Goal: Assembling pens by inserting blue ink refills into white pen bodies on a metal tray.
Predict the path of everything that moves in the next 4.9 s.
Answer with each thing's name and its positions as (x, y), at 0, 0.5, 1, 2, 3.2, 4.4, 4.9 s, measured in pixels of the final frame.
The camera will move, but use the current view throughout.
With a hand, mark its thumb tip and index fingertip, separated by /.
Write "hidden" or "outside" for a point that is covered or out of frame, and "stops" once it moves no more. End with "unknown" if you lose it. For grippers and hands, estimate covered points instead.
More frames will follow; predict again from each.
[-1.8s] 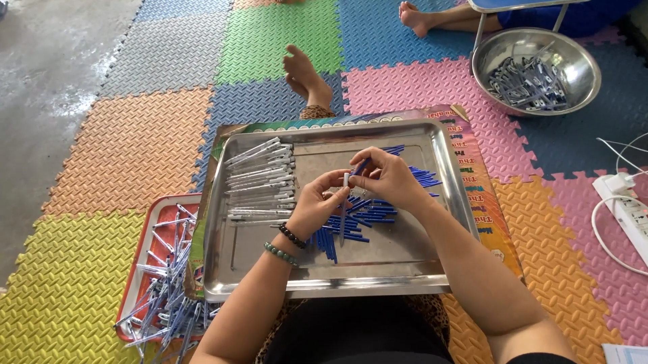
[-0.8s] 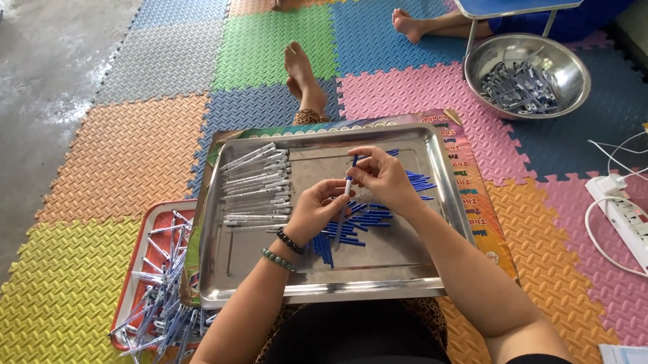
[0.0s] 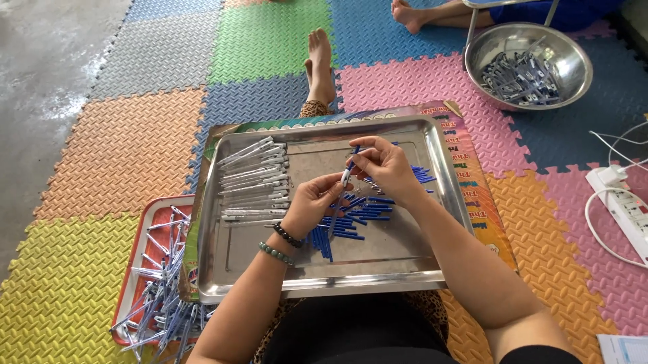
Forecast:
white pen body: (339, 199) (336, 197) (335, 192) (333, 200) (328, 194) (137, 241) hidden
left hand: (340, 185)/(344, 174) (339, 186)/(342, 174) (336, 183)/(340, 175) (333, 181)/(340, 177) (327, 175)/(324, 160) (141, 245)/(133, 234) (237, 196)/(246, 186)
right hand: (355, 158)/(352, 142) (348, 166)/(348, 154) (349, 163)/(342, 161) (346, 167)/(340, 168) (353, 191)/(353, 186) stops

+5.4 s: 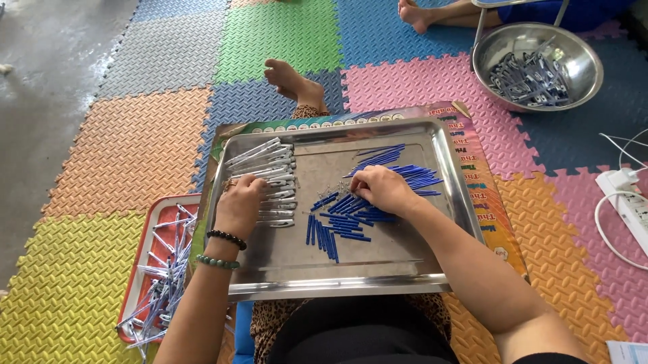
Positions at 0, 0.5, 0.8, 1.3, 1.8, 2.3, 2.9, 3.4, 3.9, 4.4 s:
white pen body: hidden hidden (313, 177) (344, 201) (339, 198) (328, 194) (329, 197) (332, 202) (328, 194) (327, 191)
thin blue ink refill: hidden hidden hidden hidden hidden (379, 163) (359, 165) (348, 175) hidden hidden
short blue pen tube: hidden hidden hidden hidden hidden hidden hidden hidden (384, 202) (366, 163)
left hand: (262, 197)/(266, 187) (263, 193)/(262, 190) (315, 172)/(315, 156) (347, 196)/(348, 177) (342, 193)/(343, 174) (330, 190)/(328, 165) (332, 194)/(333, 167) (336, 199)/(341, 173) (326, 191)/(322, 154) (328, 186)/(320, 153)
right hand: (360, 191)/(353, 189) (360, 191)/(353, 189) (358, 181)/(355, 175) (351, 164)/(356, 158) (359, 162)/(355, 159) (388, 171)/(388, 162) (366, 162)/(363, 161) (347, 175)/(341, 173) (384, 203)/(382, 200) (370, 171)/(367, 160)

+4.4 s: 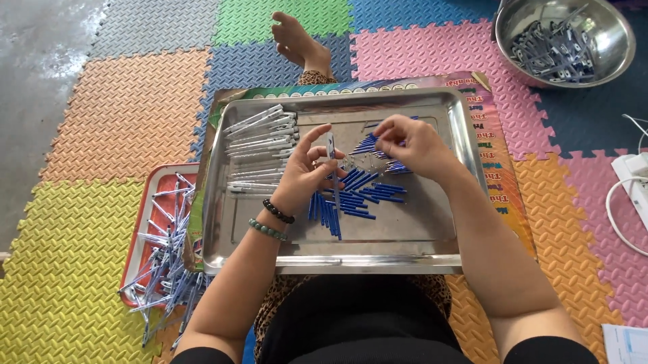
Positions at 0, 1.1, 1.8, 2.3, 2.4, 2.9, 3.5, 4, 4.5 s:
white pen body: (333, 167) (332, 170) (338, 168) (348, 168) (348, 168) (349, 166) (346, 163) stops
short blue pen tube: (376, 138) (350, 151) (360, 131) (368, 132) (369, 131) (368, 134) hidden hidden hidden
left hand: (334, 161)/(327, 125) (341, 159)/(338, 142) (348, 165)/(345, 144) (349, 180)/(351, 144) (346, 176)/(354, 153) (345, 176)/(353, 155) (343, 172)/(350, 153) stops
right hand: (379, 147)/(376, 135) (352, 154)/(351, 146) (373, 116)/(370, 113) (373, 122)/(370, 112) (374, 122)/(372, 112) (372, 127)/(371, 120) (367, 132)/(360, 134) (363, 133)/(360, 145) (357, 137)/(353, 140)

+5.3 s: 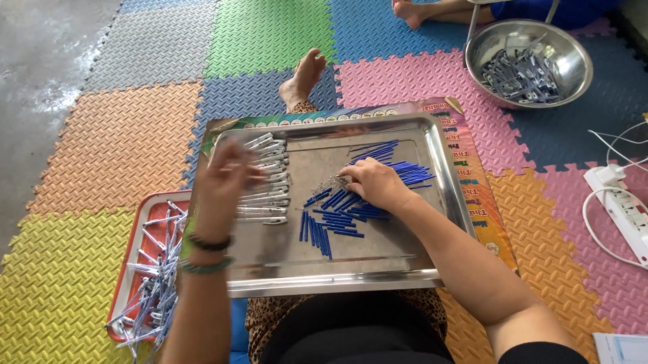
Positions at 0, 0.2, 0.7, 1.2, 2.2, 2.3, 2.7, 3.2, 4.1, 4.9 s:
white pen body: (235, 167) (137, 173) (143, 238) hidden hidden hidden hidden hidden hidden hidden
white pen body: (259, 219) (259, 219) (259, 219) (260, 220) (327, 184) (326, 189) (334, 198) (336, 198) (326, 195) (328, 201)
thin blue ink refill: hidden hidden hidden hidden hidden hidden hidden hidden (370, 164) (356, 164)
left hand: (249, 155)/(249, 146) (145, 180)/(136, 163) (149, 234)/(138, 225) (268, 231)/(268, 219) (327, 171)/(322, 156) (326, 175)/(321, 161) (335, 183)/(334, 167) (337, 186)/(337, 168) (327, 181)/(325, 159) (330, 186)/(330, 165)
right hand: (347, 185)/(344, 177) (348, 183)/(345, 179) (349, 188)/(349, 185) (352, 188)/(352, 186) (349, 184)/(351, 177) (350, 184)/(352, 180) (346, 173)/(344, 169) (339, 164)/(343, 157) (381, 169)/(379, 164) (355, 163)/(352, 162)

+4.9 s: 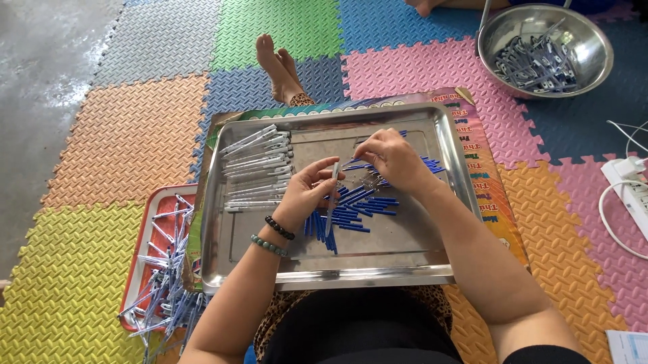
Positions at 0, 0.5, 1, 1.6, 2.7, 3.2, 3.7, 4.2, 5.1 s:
thin blue ink refill: (360, 157) (359, 156) (354, 165) (349, 167) hidden hidden hidden hidden hidden
short blue pen tube: hidden hidden hidden hidden (348, 204) (350, 168) (352, 158) (356, 153) (356, 159)
left hand: (334, 180)/(335, 158) (340, 187)/(344, 167) (342, 191)/(348, 170) (342, 190)/(346, 168) (328, 173)/(327, 151) (335, 179)/(334, 158) (341, 185)/(343, 166) (343, 186)/(346, 165) (343, 188)/(348, 169)
right hand: (360, 156)/(357, 155) (360, 157)/(359, 156) (355, 165)/(345, 158) (351, 162)/(348, 146) (354, 205)/(351, 200) (352, 171)/(350, 166) (351, 158)/(354, 144) (361, 141)/(360, 139) (357, 148)/(358, 144)

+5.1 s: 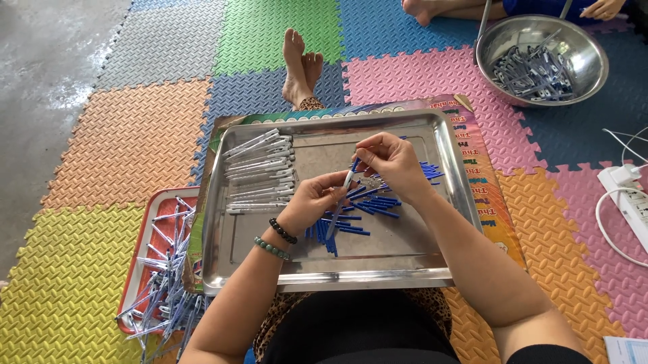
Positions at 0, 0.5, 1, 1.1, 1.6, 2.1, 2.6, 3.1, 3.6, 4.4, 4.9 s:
white pen body: (340, 202) (338, 199) (337, 198) (336, 198) (347, 177) (346, 179) (348, 180) (350, 180) (350, 180) (250, 174) (150, 252)
short blue pen tube: (356, 162) (353, 164) (352, 164) (352, 164) (366, 145) hidden hidden hidden hidden hidden hidden
left hand: (343, 191)/(348, 172) (341, 185)/(345, 169) (341, 186)/(345, 170) (340, 184)/(345, 170) (339, 188)/(345, 177) (338, 188)/(344, 177) (339, 190)/(345, 178) (340, 190)/(346, 179) (341, 191)/(346, 179) (266, 159)/(267, 145) (158, 264)/(151, 257)
right hand: (357, 151)/(358, 147) (351, 156)/(351, 153) (353, 156)/(353, 156) (353, 158)/(351, 158) (372, 137)/(368, 141) (367, 139)/(368, 147) (368, 141)/(375, 153) (369, 140)/(375, 152) (368, 141)/(379, 154) (364, 176)/(366, 177) (369, 179)/(370, 178)

